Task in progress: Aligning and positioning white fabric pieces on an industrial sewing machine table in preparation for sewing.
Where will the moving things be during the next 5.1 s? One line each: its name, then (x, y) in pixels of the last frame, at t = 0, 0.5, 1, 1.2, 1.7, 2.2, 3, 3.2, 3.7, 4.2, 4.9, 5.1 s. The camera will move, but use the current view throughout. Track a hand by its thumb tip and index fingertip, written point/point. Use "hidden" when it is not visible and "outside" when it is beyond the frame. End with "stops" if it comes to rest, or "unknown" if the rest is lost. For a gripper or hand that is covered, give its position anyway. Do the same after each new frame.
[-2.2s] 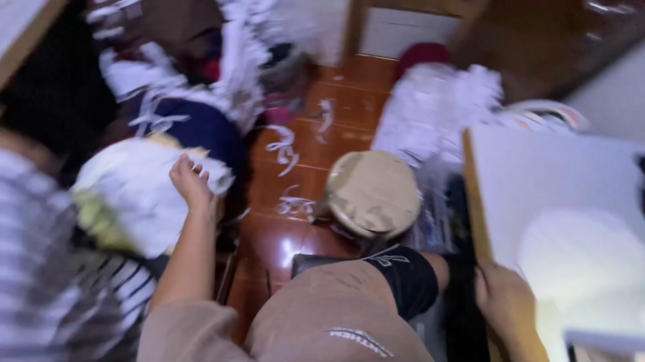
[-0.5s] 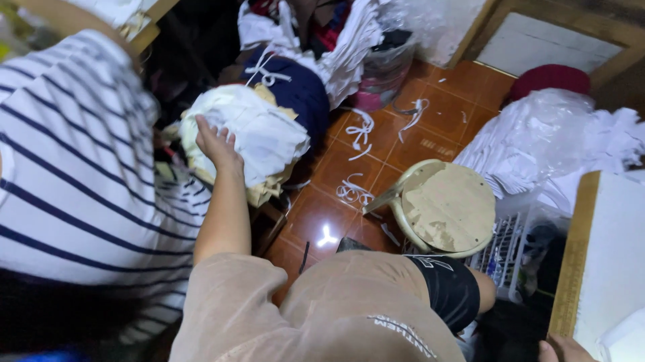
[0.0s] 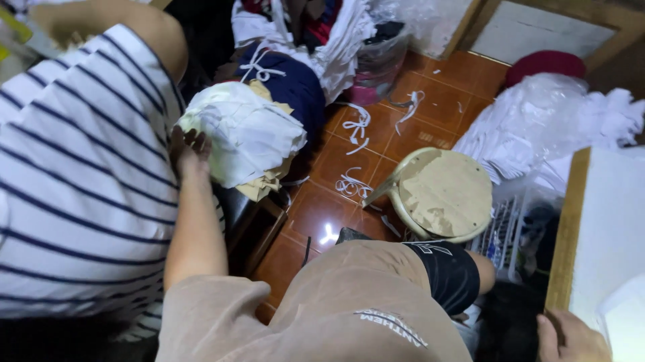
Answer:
red thread snips: hidden (326, 162) outside outside outside stops
white fabric piece: (627, 322) (627, 322) (627, 322) (627, 322) outside outside outside outside outside outside outside outside
left hand: (175, 129)/(183, 130) (338, 177)/(346, 182) outside outside outside outside outside outside outside outside outside outside
right hand: (541, 319)/(549, 311) outside outside outside outside outside outside outside outside outside outside outside

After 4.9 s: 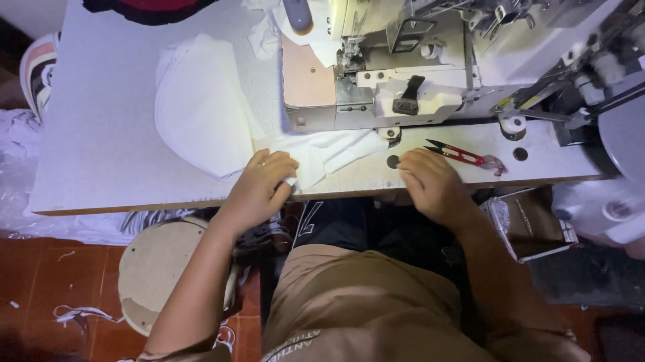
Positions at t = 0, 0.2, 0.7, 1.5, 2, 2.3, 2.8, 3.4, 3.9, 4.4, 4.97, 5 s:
white fabric piece: (324, 154) (324, 159) (350, 130) (349, 146) (341, 144) (344, 143) (345, 144) (317, 144) (335, 135) (349, 106) (361, 93) (361, 94)
left hand: (291, 182)/(295, 180) (281, 188)/(283, 189) (263, 126)/(271, 122) (302, 194)/(301, 173) (295, 175)/(289, 180) (297, 174)/(291, 179) (307, 196)/(297, 175) (268, 156)/(272, 161) (333, 76)/(337, 81) (381, 107)/(353, 77) (382, 90)/(355, 63) (382, 89)/(355, 63)
right hand: (399, 172)/(397, 170) (374, 166)/(371, 155) (439, 121)/(436, 121) (382, 187)/(391, 175) (374, 176)/(377, 181) (376, 170)/(378, 176) (375, 174)/(372, 175) (338, 201)/(338, 200) (341, 175)/(337, 176) (352, 173)/(348, 175) (355, 151)/(353, 155) (355, 151)/(353, 154)

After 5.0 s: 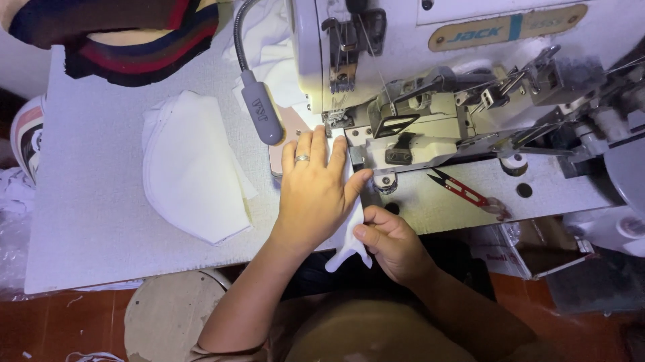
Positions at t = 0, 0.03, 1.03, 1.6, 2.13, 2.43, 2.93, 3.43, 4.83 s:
white fabric piece: (349, 206) (349, 206) (332, 186) (320, 177) (321, 183) (316, 187) (313, 186) (311, 188) (315, 148)
left hand: (372, 170)/(341, 140) (372, 169)/(341, 139) (309, 158)/(313, 142) (313, 237)/(312, 204) (317, 256)/(334, 230) (343, 271)/(345, 246) (336, 274)/(337, 265) (330, 290)/(338, 279) (306, 114)/(299, 95)
right hand: (351, 226)/(349, 229) (351, 226)/(349, 228) (348, 234)/(342, 240) (335, 234)/(337, 237) (354, 260)/(354, 270) (352, 265)/(348, 281) (353, 263)/(349, 273) (343, 269)/(342, 275) (337, 183)/(333, 178)

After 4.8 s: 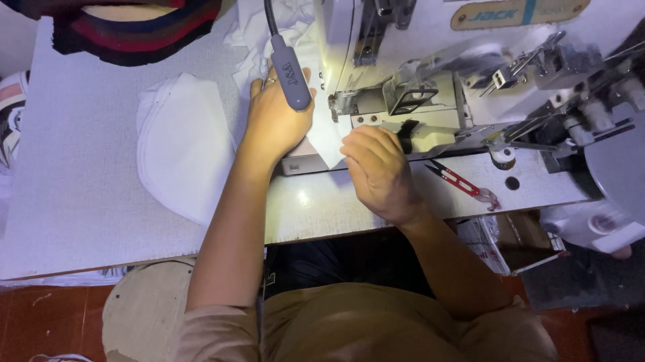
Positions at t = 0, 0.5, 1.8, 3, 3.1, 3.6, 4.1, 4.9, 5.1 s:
white fabric piece: (321, 126) (307, 72) (297, 77) stops
white fabric piece: (184, 146) (184, 146) (179, 147) (346, 200) stops
left hand: (314, 91)/(306, 74) (289, 74)/(297, 56) (204, 214)/(210, 218) (304, 233)/(304, 222) (298, 232)/(298, 223) (296, 248)/(293, 235) (290, 238)/(286, 231) (281, 237)/(278, 237) (283, 232)/(277, 234)
right hand: (347, 154)/(343, 150) (341, 156)/(343, 140) (219, 203)/(202, 193) (391, 237)/(399, 209) (395, 226)/(402, 200) (368, 240)/(368, 228) (358, 235)/(366, 212) (365, 230)/(366, 229) (365, 224)/(367, 227)

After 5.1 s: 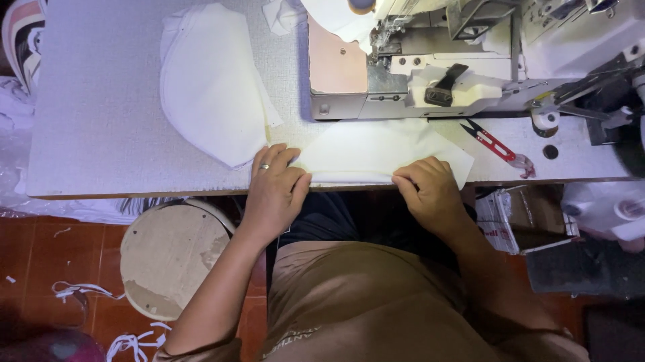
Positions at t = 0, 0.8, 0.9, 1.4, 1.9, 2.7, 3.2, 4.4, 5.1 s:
white fabric piece: (371, 153) (377, 152) (376, 154) (340, 170) (381, 147) (384, 135) (381, 134) (354, 93) (354, 89)
left hand: (311, 174)/(304, 176) (314, 189)/(312, 187) (320, 195)/(316, 193) (351, 71)/(350, 78) (420, 112)/(396, 78) (426, 92)/(397, 56) (424, 86)/(394, 55) (335, 8)/outside (368, 153)/(378, 136)
right hand: (395, 176)/(396, 180) (380, 189)/(389, 174) (383, 185)/(388, 176) (368, 175)/(363, 177) (384, 170)/(379, 172) (389, 146)/(386, 147) (387, 148)/(384, 147) (373, 124)/(371, 121) (387, 161)/(390, 169)

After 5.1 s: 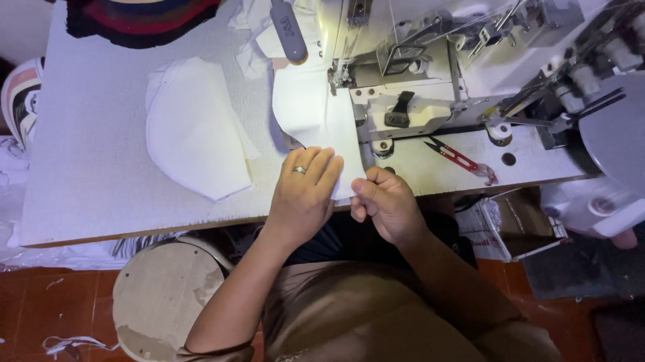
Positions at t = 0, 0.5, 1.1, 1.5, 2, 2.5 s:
white fabric piece: (317, 121) (319, 122) (316, 122) (327, 124) (327, 99) (319, 68)
left hand: (335, 175)/(342, 159) (346, 190)/(346, 186) (354, 205)/(348, 193) (332, 123)/(318, 113) (324, 83)/(311, 68) (308, 45)/(304, 47)
right hand: (355, 181)/(359, 188) (357, 188)/(355, 193) (349, 189)/(343, 181) (356, 196)/(349, 189) (355, 132)/(347, 128) (346, 108)/(344, 95)

